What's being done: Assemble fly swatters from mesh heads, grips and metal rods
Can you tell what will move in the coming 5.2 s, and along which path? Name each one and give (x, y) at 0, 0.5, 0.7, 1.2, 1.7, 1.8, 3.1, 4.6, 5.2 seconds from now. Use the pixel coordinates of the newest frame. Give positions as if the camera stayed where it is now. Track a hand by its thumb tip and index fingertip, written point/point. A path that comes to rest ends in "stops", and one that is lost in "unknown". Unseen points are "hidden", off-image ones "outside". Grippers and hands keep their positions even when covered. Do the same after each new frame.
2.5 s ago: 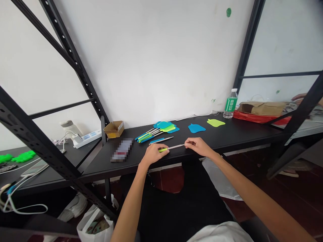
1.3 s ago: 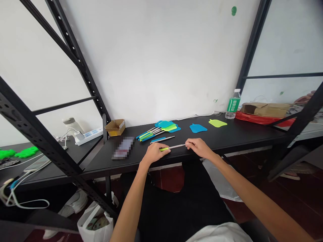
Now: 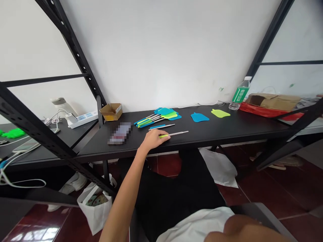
lime green mesh swatter head: (220, 114) (220, 114) (220, 114) (220, 114) (220, 114) (220, 114) (220, 114) (217, 133) (199, 128)

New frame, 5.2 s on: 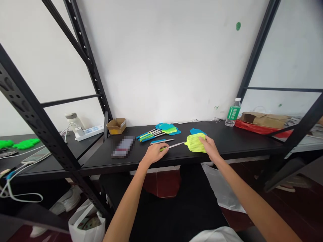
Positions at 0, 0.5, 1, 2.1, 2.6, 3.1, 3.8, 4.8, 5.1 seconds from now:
lime green mesh swatter head: (196, 143) (196, 141) (205, 130) (198, 140) (197, 140) stops
right hand: (198, 137)/(196, 136) (198, 139)/(197, 134) (206, 135)/(203, 137) (200, 137)/(198, 136) (199, 138)/(197, 137) (198, 138)/(197, 137) (198, 139)/(196, 136) (196, 142)/(194, 138) (201, 136)/(197, 132)

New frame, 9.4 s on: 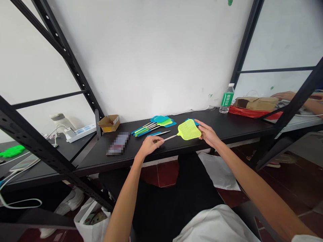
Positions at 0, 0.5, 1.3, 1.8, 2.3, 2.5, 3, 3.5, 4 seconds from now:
metal rod with lime green grip: (166, 139) (165, 140) (166, 140) (165, 140) (165, 133) (153, 129) (140, 121) (144, 127) (148, 126)
lime green mesh swatter head: (189, 130) (189, 130) (188, 132) (188, 132) (187, 124) (167, 120) (155, 112) (158, 119) (162, 120)
left hand: (164, 141)/(164, 143) (163, 141)/(163, 144) (164, 142)/(164, 145) (163, 142)/(164, 143) (159, 136)/(160, 134) (150, 132)/(151, 132) (136, 127)/(137, 124) (137, 130)/(139, 129) (140, 130)/(141, 130)
right hand: (198, 126)/(194, 121) (197, 129)/(193, 123) (194, 131)/(195, 136) (193, 130)/(192, 134) (202, 121)/(197, 124) (201, 122)/(196, 124) (200, 122)/(195, 125) stops

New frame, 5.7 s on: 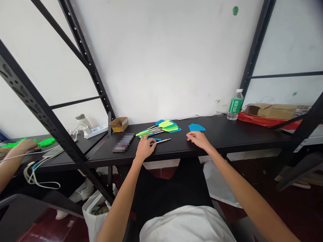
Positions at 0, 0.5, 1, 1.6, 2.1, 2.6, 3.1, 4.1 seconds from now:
metal rod with blue grip: (159, 142) (162, 143) (163, 146) (166, 144) stops
left hand: (155, 143)/(155, 143) (156, 144)/(157, 144) (160, 146)/(161, 146) stops
right hand: (188, 136)/(187, 137) (184, 141)/(182, 141) (178, 145)/(176, 145) (183, 137)/(183, 141) (185, 135)/(188, 143) (183, 137)/(185, 143) (182, 139)/(182, 141) (180, 142)/(179, 141)

